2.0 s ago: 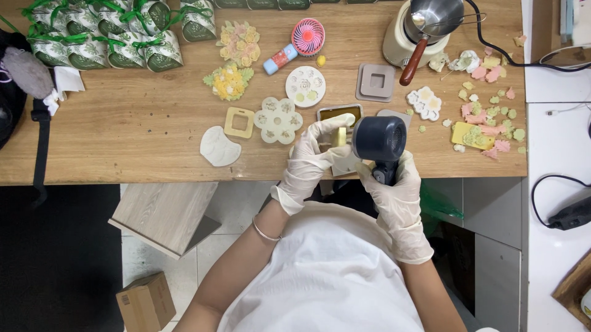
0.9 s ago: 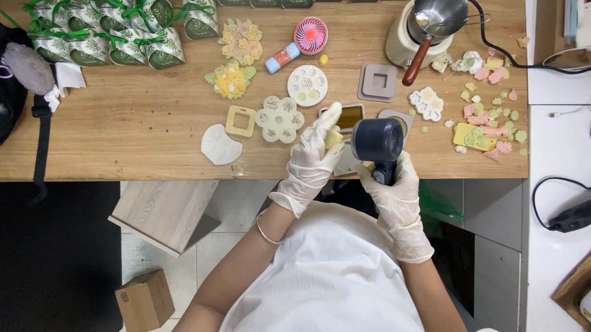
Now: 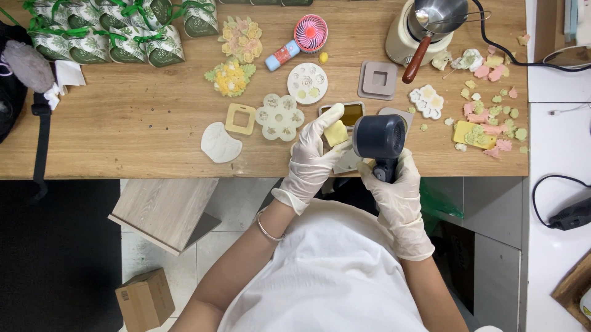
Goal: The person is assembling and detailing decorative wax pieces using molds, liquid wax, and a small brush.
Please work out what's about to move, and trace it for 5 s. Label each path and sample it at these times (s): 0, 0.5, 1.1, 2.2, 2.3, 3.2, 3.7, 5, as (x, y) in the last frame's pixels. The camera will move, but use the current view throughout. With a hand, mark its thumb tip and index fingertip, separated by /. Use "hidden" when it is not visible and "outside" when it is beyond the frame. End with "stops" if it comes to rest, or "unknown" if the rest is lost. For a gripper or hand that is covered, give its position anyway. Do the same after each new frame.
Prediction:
left hand: (349, 144)/(337, 111) (349, 146)/(341, 115) (346, 145)/(337, 114) (336, 137)/(333, 119) (337, 137)/(333, 119) (338, 137)/(334, 118) (327, 128)/(330, 118) (323, 127)/(333, 122)

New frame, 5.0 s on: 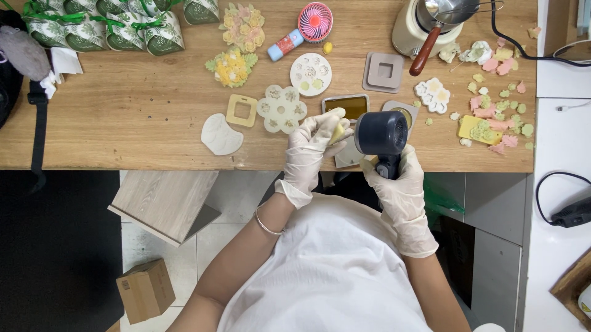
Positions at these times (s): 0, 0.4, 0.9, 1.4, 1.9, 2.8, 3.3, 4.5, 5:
left hand: (330, 119)/(340, 114) (316, 113)/(341, 111) (342, 128)/(343, 110) (334, 122)/(342, 108) (331, 117)/(342, 111) (342, 129)/(341, 114) (330, 123)/(344, 115) (334, 123)/(342, 121) (346, 131)/(346, 121)

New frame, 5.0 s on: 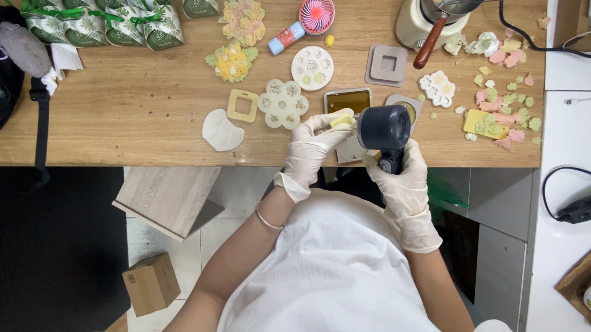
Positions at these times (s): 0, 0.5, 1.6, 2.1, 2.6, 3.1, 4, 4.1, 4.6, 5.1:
dark handheld fan: (385, 135) (385, 135) (388, 136) (385, 135) (385, 134) (385, 136) (380, 134) (381, 135) (379, 135) (440, 149)
small yellow wax square: (342, 121) (347, 126) (338, 120) (344, 129) (348, 129) (350, 136) (348, 132) (348, 131) (349, 130) (247, 111)
left hand: (346, 127)/(346, 116) (353, 134)/(351, 108) (329, 122)/(337, 114) (323, 117)/(343, 108) (336, 124)/(345, 113) (344, 133)/(347, 121) (341, 129)/(342, 116) (341, 129)/(342, 116) (339, 123)/(344, 116) (245, 107)/(241, 101)
right hand: (363, 159)/(380, 142) (364, 160)/(382, 142) (369, 165)/(382, 140) (370, 162)/(382, 147) (370, 164)/(381, 148) (369, 166)/(382, 151) (369, 160)/(377, 142) (371, 161)/(379, 139) (369, 160)/(378, 140) (421, 166)/(427, 166)

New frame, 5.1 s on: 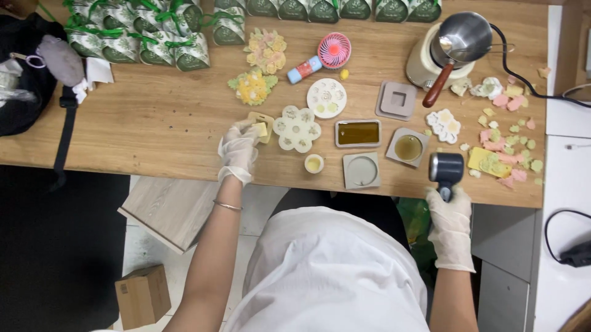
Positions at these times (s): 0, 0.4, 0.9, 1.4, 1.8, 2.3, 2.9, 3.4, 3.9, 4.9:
dark handheld fan: (446, 173) (448, 180) (490, 196) (578, 203) (589, 180) (576, 180) stops
small yellow wax square: (260, 129) (250, 131) (247, 133) stops
crumpled white tissues: (477, 88) (477, 88) (477, 88) (477, 88) (477, 88) (477, 88) (477, 88) (455, 87) (541, 157) (535, 180)
left hand: (259, 126)/(255, 120) (248, 130)/(245, 122) (296, 121)/(297, 98) (445, 200)/(444, 195) (491, 200)/(492, 168) (477, 192)/(472, 166) (476, 178)/(470, 156) (465, 108)/(469, 85) (534, 160)/(545, 152) (415, 120)/(413, 117)
right hand: (427, 189)/(433, 189) (430, 195)/(437, 197) (466, 205)/(475, 204) (559, 204)/(563, 210) (567, 185)/(583, 191) (509, 174)/(515, 160) (525, 163)/(529, 158) (502, 177)/(501, 176) (531, 167)/(526, 156) (520, 188)/(522, 175)

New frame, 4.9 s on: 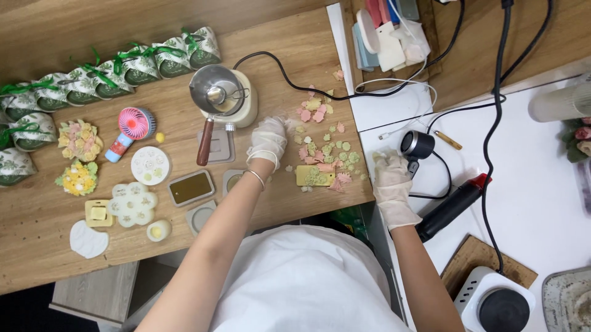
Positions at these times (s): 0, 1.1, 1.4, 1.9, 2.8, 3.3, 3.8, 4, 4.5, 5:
grey mold with round amber wax: (233, 182) (233, 182) (233, 182) (233, 182) (233, 182) (246, 179) (245, 179) (249, 181) (243, 180) (238, 171)
left hand: (277, 128)/(276, 125) (323, 177)/(326, 164) (330, 193)/(331, 186) (329, 206)/(328, 198) (212, 197)/(207, 187) (243, 193)/(233, 188) (244, 196)/(233, 192) (246, 195)/(236, 194) (235, 191)/(234, 191) (225, 192)/(226, 175)
right hand: (381, 166)/(378, 154) outside outside unknown

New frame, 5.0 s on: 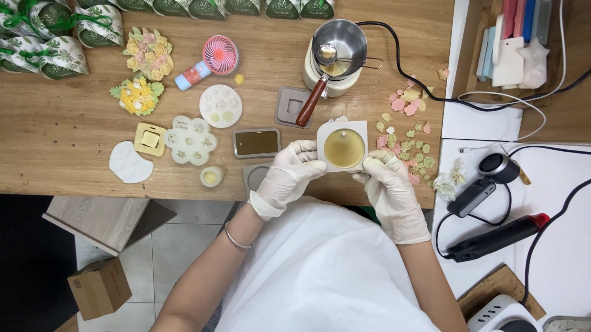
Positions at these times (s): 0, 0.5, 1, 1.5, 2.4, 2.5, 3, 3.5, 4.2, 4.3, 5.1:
grey mold with round amber wax: (343, 147) (352, 142) (353, 138) (339, 149) (324, 164) stops
small white flower-cluster mold: (338, 120) (338, 120) (338, 120) (338, 120) (338, 120) (338, 120) (338, 120) (345, 130) (369, 151) (365, 158) (358, 161)
left hand: (320, 164)/(318, 146) (321, 159)/(319, 147) (331, 152)/(328, 134) (324, 164)/(320, 152) (306, 166)/(295, 146) (317, 157)/(310, 137) (339, 152)/(337, 141) (343, 145)/(347, 108) (369, 139)/(371, 136) (366, 140)/(368, 140) (360, 176)/(362, 143)
right hand: (370, 161)/(369, 158) (378, 158)/(378, 161) (379, 154)/(381, 155) (367, 164)/(368, 161) (332, 153)/(343, 153) (332, 151)/(342, 150) (362, 168)/(366, 165) (375, 165)/(377, 165) (391, 145)/(387, 142) (384, 148)/(379, 148) (501, 172)/(503, 165)

